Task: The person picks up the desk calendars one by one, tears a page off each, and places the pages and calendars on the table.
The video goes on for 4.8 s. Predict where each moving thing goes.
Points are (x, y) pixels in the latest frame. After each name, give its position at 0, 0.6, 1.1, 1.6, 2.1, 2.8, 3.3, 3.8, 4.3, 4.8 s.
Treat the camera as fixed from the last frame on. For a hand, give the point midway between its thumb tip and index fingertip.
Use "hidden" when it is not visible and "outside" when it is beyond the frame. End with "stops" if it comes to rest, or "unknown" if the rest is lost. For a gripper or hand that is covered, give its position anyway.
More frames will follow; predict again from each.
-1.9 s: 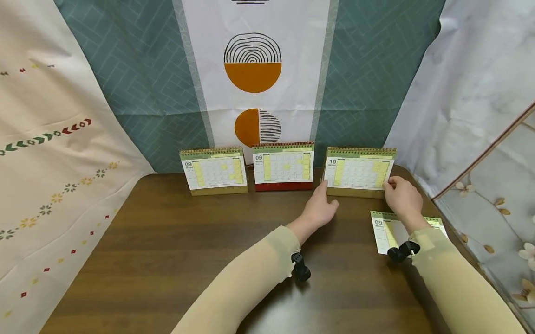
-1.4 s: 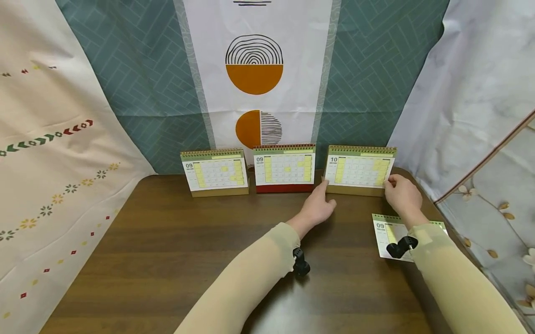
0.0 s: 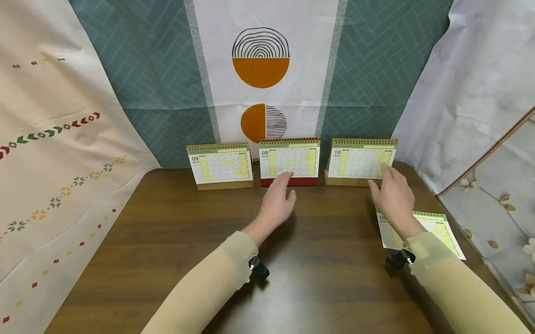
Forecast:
desk calendar with red base: (289, 161) (289, 161) (289, 161) (289, 161) (289, 161) (290, 162) (289, 165) (290, 170) (287, 175) (289, 175)
September calendar page: (289, 160) (289, 160) (289, 160) (289, 160) (289, 160) (290, 160) (289, 162) (290, 166) (287, 171) (289, 171)
left hand: (292, 181) (266, 177) (260, 174) (259, 172) (261, 171) (262, 173) (261, 174) (262, 178) (256, 185) (256, 184)
right hand: (375, 172) (345, 175) (326, 174) (317, 173) (316, 173) (313, 172) (308, 176) (313, 179) (312, 184) (314, 186)

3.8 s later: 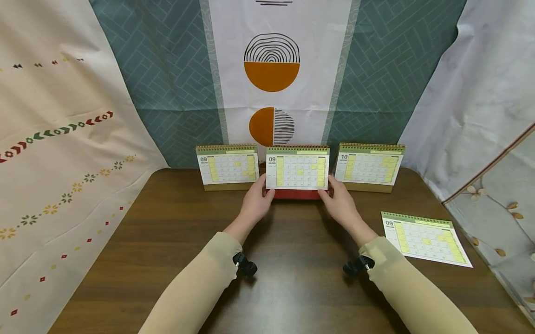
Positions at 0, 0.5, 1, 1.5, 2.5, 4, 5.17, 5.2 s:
desk calendar with red base: (298, 173) (295, 177) (297, 177) (294, 178) (287, 179) (286, 176) (289, 178) (289, 179)
September calendar page: (298, 169) (295, 174) (297, 173) (294, 173) (287, 173) (286, 171) (289, 172) (289, 173)
left hand: (269, 180) (264, 186) (264, 186) (264, 189) (260, 198) stops

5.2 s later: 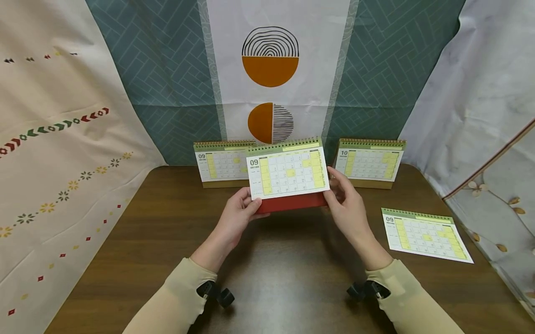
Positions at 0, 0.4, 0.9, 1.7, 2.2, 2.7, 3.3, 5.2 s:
desk calendar with red base: (288, 175) (291, 180) (293, 184) (287, 189) (280, 191) (271, 191) (279, 188) (286, 183)
September calendar page: (288, 170) (291, 174) (293, 178) (290, 171) (292, 167) (300, 164) (306, 161) (324, 144)
right hand: (323, 178) (317, 188) (317, 190) (296, 186) (279, 180) (264, 177) (273, 168) (338, 117)

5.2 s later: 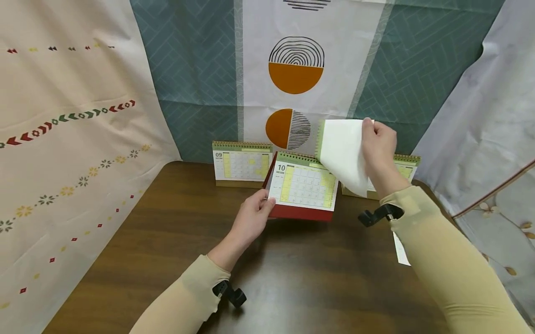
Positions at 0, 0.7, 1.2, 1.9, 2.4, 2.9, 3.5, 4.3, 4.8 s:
desk calendar with red base: (303, 187) (311, 188) (319, 191) (304, 190) stops
September calendar page: (344, 153) (389, 148) (412, 161) (443, 179) (451, 199) (429, 215) (417, 246) (435, 235) (432, 241)
right hand: (360, 128) (417, 118) unknown

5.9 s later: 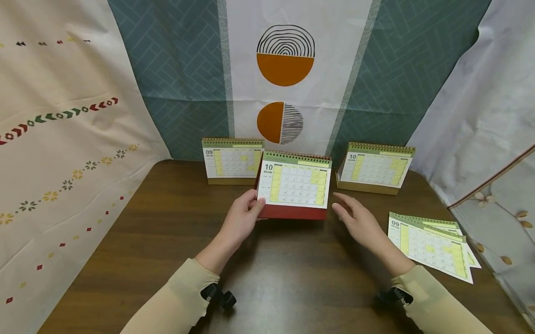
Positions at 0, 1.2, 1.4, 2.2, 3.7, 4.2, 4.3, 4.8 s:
desk calendar with red base: (294, 185) (305, 190) (305, 189) (305, 181) (306, 173) (305, 172) (304, 171) (305, 166)
left hand: (264, 200) (273, 201) (272, 199) (272, 190) (271, 183) (274, 183) (274, 182) (275, 177)
right hand: (332, 200) (326, 209) (326, 207) (331, 196) (331, 187) (327, 185) (326, 184) (324, 179)

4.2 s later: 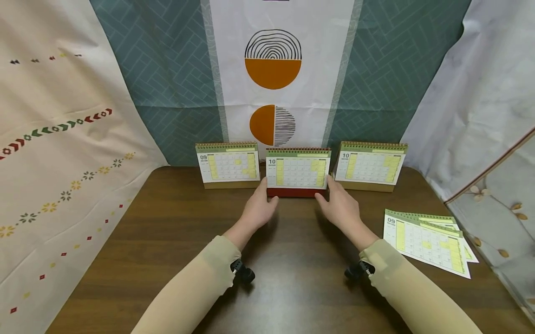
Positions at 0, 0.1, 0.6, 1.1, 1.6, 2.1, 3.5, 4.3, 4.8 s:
left hand: (268, 185) (268, 184) (270, 179) (271, 177) (269, 179) (248, 178) (196, 174) (200, 175) (201, 178)
right hand: (321, 185) (320, 184) (318, 179) (317, 177) (315, 179) (292, 180) unknown

